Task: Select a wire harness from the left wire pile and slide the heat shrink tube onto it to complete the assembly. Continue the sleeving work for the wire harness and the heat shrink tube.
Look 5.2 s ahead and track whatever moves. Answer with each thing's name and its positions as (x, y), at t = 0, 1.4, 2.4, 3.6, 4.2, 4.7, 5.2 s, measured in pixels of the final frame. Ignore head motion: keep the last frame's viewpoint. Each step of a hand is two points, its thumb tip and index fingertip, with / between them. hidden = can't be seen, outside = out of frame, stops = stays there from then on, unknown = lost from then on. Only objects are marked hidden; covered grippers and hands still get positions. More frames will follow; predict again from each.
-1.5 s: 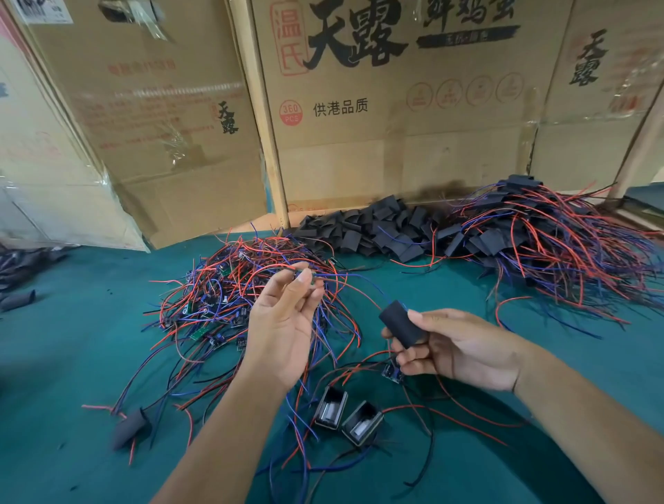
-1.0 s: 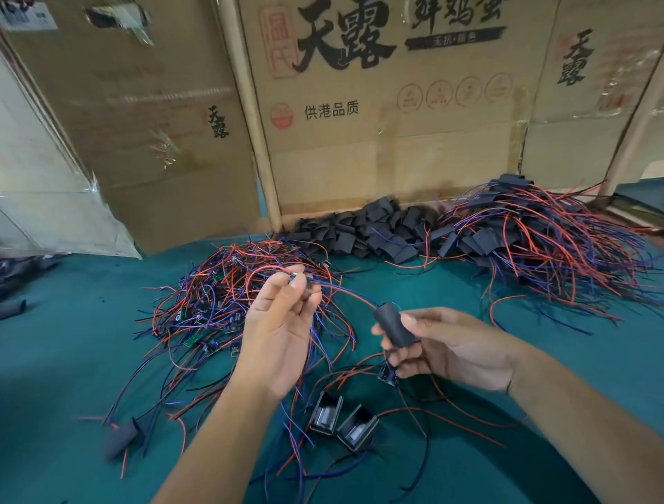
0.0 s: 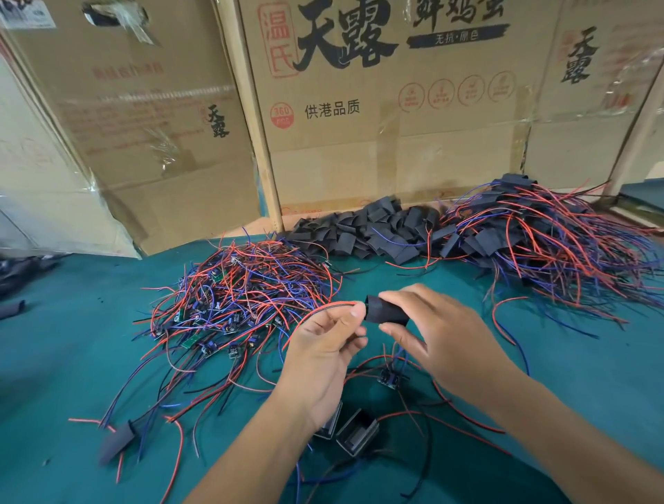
black heat shrink tube: (386, 311) (382, 314) (464, 165) (504, 186) stops
wire harness with small circuit board: (364, 310) (363, 311) (451, 167) hidden hidden hidden hidden
wire harness with small circuit board: hidden hidden hidden hidden (315, 316) (365, 288) (362, 299)
left hand: (363, 311)/(363, 314) (367, 317)/(366, 321) (368, 316)/(378, 321) (398, 366)/(376, 379) (394, 365)/(372, 382) (351, 305)/(332, 342) (361, 305)/(363, 313)
right hand: (385, 326)/(387, 301) (384, 326)/(378, 299) (470, 175)/(479, 165) (338, 316)/(345, 316) (311, 324)/(331, 317) (367, 291)/(378, 295) (373, 317)/(375, 292)

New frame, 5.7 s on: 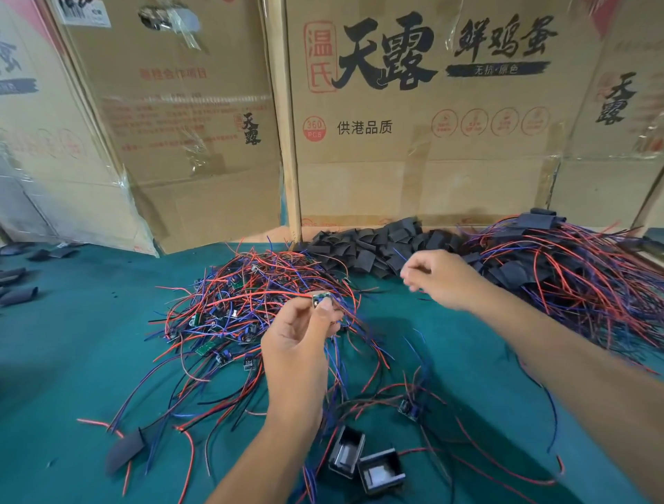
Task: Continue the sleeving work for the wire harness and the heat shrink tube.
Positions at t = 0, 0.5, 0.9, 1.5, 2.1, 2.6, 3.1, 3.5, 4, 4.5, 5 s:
wire harness with small circuit board: (323, 300) (323, 301) (337, 301) (403, 338) (294, 279) (307, 283) (366, 312) (406, 341) (406, 350) (405, 357) (405, 359)
black heat shrink tube: hidden hidden (391, 303) (439, 365) (425, 363) (423, 366) (433, 359) (440, 353) (436, 358) (430, 364) (432, 369)
left hand: (330, 300)/(331, 309) (327, 302)/(333, 315) (338, 303)/(342, 311) (404, 334)/(401, 339) (286, 279)/(295, 278) (298, 284)/(308, 281) (367, 315)/(363, 324) (403, 334)/(403, 352) (407, 347)/(391, 358) (408, 350)/(399, 368) (410, 364)/(413, 366)
right hand: (407, 273)/(403, 282) (356, 270)/(364, 243) (399, 301)/(383, 292) (432, 348)/(401, 352) (425, 376)/(408, 353) (420, 379)/(405, 351) (422, 376)/(418, 335) (434, 365)/(431, 330) (432, 370)/(423, 335) (427, 376)/(420, 340) (428, 378)/(418, 342)

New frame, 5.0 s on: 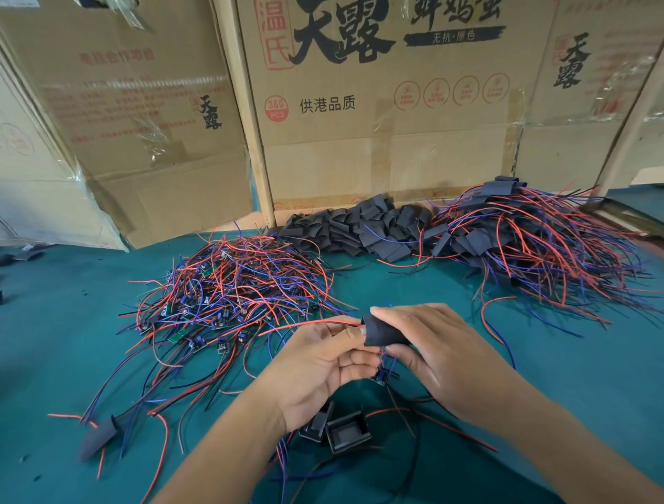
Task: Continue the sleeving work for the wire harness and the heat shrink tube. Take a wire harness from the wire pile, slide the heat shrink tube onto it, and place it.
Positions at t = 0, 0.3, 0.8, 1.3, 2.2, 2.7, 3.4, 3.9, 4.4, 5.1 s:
wire harness with small circuit board: (366, 327) (365, 326) (400, 273) (495, 182) hidden hidden hidden hidden hidden hidden
black heat shrink tube: (384, 331) (380, 331) (419, 273) (507, 182) (516, 182) stops
wire harness with small circuit board: hidden hidden hidden hidden hidden hidden (324, 240) (362, 236) (320, 280) (289, 278)
left hand: (370, 332)/(375, 334) (371, 332)/(374, 333) (358, 313)/(376, 311) (350, 310)/(358, 311) (351, 346)/(361, 332) unknown
right hand: (388, 343)/(379, 311) (389, 343)/(372, 309) (421, 277)/(421, 265) (522, 197)/(519, 190) (248, 322)/(254, 327) (209, 346)/(235, 334) (323, 239)/(326, 238) (371, 242)/(359, 232) (321, 293)/(300, 259) (344, 247)/(356, 246)

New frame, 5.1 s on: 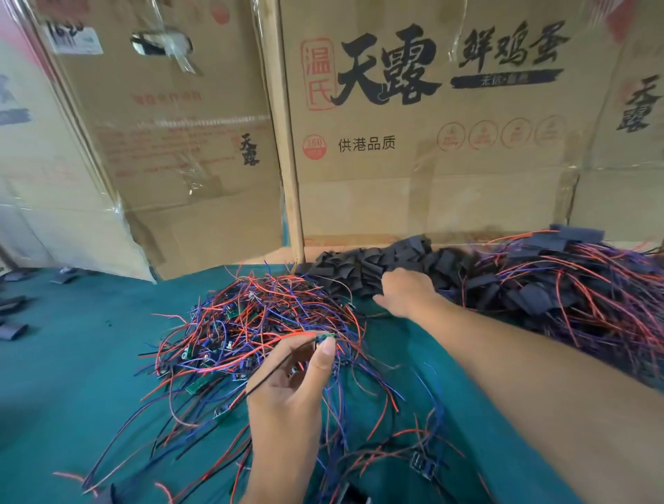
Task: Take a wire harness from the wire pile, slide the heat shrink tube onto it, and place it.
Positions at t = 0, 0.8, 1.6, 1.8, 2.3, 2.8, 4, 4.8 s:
wire harness with small circuit board: (325, 340) (329, 344) (344, 352) (318, 335) (318, 334) (390, 383) (433, 448) (445, 447)
black heat shrink tube: hidden hidden (495, 392) (478, 393) (501, 398) (477, 464) (481, 450) (496, 433)
left hand: (331, 340)/(324, 337) (323, 342)/(332, 349) (329, 344)/(341, 349) (309, 333)/(322, 332) (308, 333)/(320, 339) (381, 370)/(395, 375) (474, 468)/(451, 467) (444, 453)/(436, 461)
right hand: (377, 292)/(391, 291) (376, 300)/(390, 294) (486, 373)/(456, 380) (483, 407)/(460, 384) (475, 407)/(468, 366) (425, 470)/(430, 487) (444, 463)/(457, 464) (454, 443)/(464, 459)

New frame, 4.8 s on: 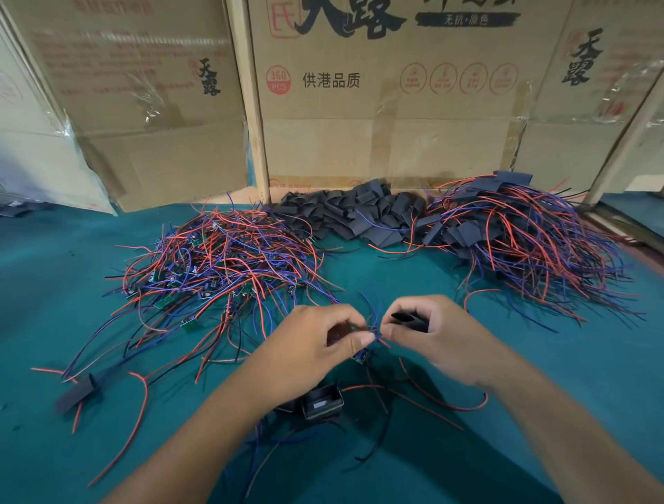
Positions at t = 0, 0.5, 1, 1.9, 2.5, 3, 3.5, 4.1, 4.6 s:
wire harness with small circuit board: (371, 333) (361, 332) (362, 337) (288, 369) (298, 367) (299, 362) (323, 335) (334, 313) (337, 319)
black heat shrink tube: (411, 321) (408, 334) (392, 336) (368, 357) (365, 358) (371, 353) (341, 337) (357, 323) (361, 325)
left hand: (369, 335)/(363, 342) (358, 324)/(363, 340) (359, 328)/(365, 346) (257, 356)/(278, 346) (288, 372)/(301, 358) (294, 370)/(294, 356) (316, 330)/(311, 331) (330, 305)/(328, 324) (328, 319)/(328, 332)
right hand: (379, 330)/(385, 340) (383, 346)/(366, 318) (363, 350)/(350, 318) (342, 372)/(337, 333) (346, 378)/(334, 322) (346, 379)/(345, 340) (317, 351)/(328, 320) (328, 332)/(336, 301) (340, 337)/(334, 302)

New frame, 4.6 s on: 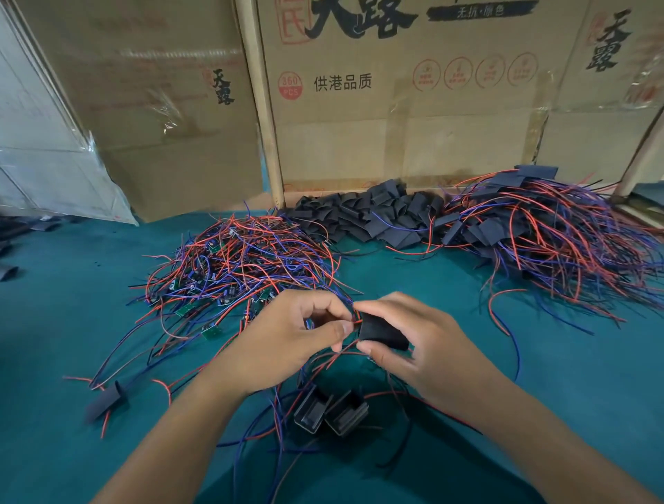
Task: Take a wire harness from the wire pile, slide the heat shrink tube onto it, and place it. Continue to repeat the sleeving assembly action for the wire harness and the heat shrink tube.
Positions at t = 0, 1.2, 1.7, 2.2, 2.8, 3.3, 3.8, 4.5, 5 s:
wire harness with small circuit board: (357, 324) (508, 133) (514, 170) (518, 170) hidden hidden hidden hidden hidden
black heat shrink tube: (383, 330) (517, 123) (520, 168) (539, 172) stops
black heat shrink tube: hidden hidden hidden hidden hidden (368, 219) (373, 235) (386, 294) (385, 298)
wire harness with small circuit board: hidden hidden hidden hidden hidden hidden hidden (257, 303) (256, 285)
left hand: (348, 325)/(349, 337) (314, 297)/(316, 314) (312, 295)/(310, 317) (313, 295)/(310, 317) (312, 301)/(306, 317) (309, 294)/(298, 309) (228, 276)/(230, 285) (274, 306)/(260, 300) (256, 277)/(259, 278)
right hand: (361, 342)/(354, 307) (518, 131)/(534, 126) (535, 178)/(534, 166) (555, 175)/(550, 177) (387, 231)/(400, 226) (362, 225)/(381, 203) (369, 254)/(376, 221) (383, 308)/(388, 277) (379, 312)/(385, 279)

